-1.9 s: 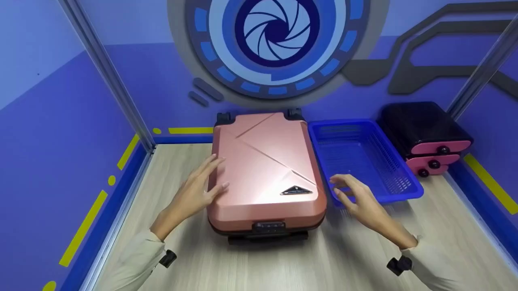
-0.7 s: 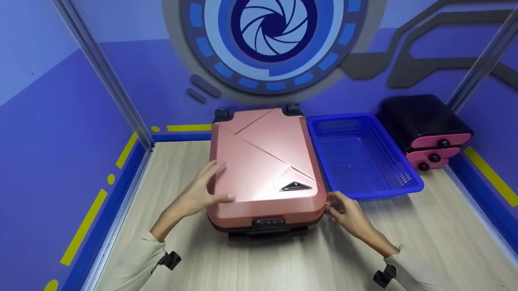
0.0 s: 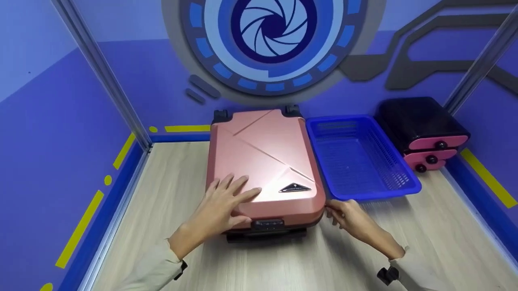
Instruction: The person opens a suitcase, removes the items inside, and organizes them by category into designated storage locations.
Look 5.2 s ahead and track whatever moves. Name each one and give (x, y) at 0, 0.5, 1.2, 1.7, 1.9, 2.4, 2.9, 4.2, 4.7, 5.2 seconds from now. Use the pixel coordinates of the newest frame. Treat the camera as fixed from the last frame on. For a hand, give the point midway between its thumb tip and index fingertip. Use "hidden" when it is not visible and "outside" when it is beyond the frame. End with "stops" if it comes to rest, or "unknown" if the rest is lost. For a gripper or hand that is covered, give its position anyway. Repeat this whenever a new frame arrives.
left hand: (259, 207) (260, 207) (260, 208) (255, 206) (252, 205) (251, 205) (247, 214) (263, 238) (263, 238) (240, 237)
right hand: (328, 214) (324, 228) (277, 245) (265, 243) (261, 241) (266, 244) (285, 224) (302, 161) stops

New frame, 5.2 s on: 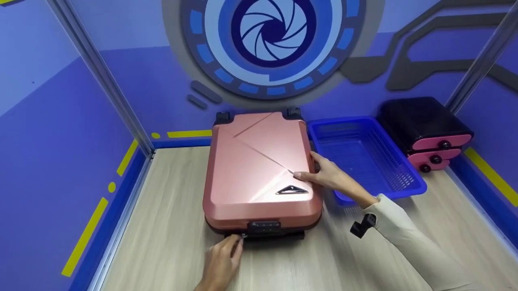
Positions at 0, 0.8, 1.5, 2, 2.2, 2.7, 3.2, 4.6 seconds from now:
pink hard-shell suitcase: (262, 175) (262, 173) (260, 174) (257, 180) (252, 183) (251, 177) (254, 165) (256, 162)
left hand: (245, 242) (207, 235) (208, 226) (214, 248) (225, 258) (280, 256) (299, 230) (302, 219)
right hand: (306, 165) (309, 164) (305, 183) (305, 174) (304, 168) (309, 145) (309, 149) (311, 157)

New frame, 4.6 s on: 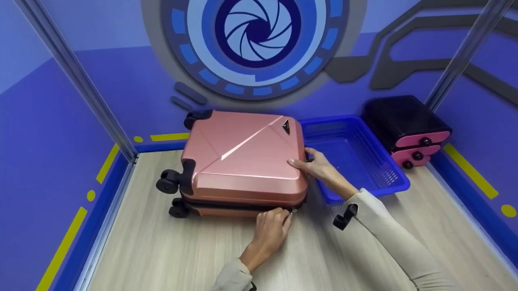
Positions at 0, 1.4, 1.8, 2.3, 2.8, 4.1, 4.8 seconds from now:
left hand: (292, 220) (189, 213) (190, 209) (193, 210) (204, 221) (267, 239) (275, 233)
right hand: (299, 158) (299, 166) (291, 173) (291, 168) (295, 159) (308, 144) (284, 155)

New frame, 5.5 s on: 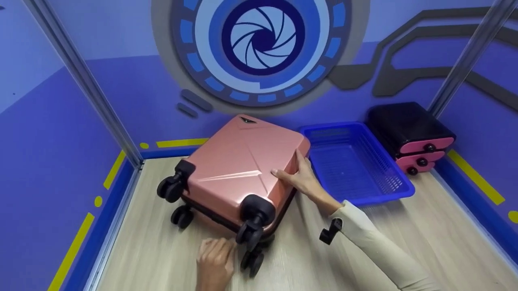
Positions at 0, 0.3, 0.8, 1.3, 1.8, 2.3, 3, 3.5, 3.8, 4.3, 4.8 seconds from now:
pink hard-shell suitcase: (245, 177) (245, 177) (245, 176) (250, 178) (258, 176) stops
left hand: (235, 246) (208, 226) (213, 226) (247, 237) (270, 235) (271, 225) (272, 228) (266, 229) (246, 231) (213, 236) (210, 233)
right hand: (289, 162) (290, 162) (291, 170) (302, 155) (303, 157) (295, 151) (301, 170) stops

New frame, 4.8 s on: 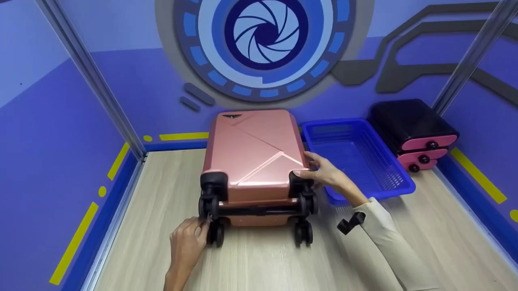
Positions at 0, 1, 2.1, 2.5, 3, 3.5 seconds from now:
left hand: (210, 224) (238, 216) (308, 192) (311, 189) (310, 185) (294, 169)
right hand: (303, 165) (309, 167) (345, 180) (349, 202) stops

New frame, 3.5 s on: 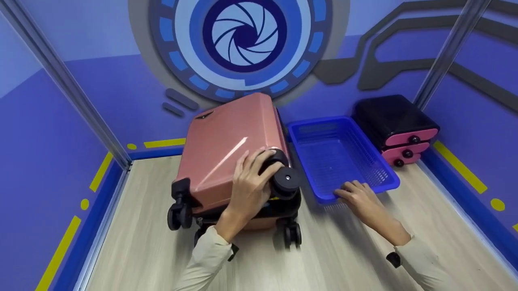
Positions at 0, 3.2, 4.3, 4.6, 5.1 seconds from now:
pink hard-shell suitcase: (236, 166) hidden (202, 185) stops
right hand: (337, 199) (336, 198) (335, 199) (333, 190) (308, 163)

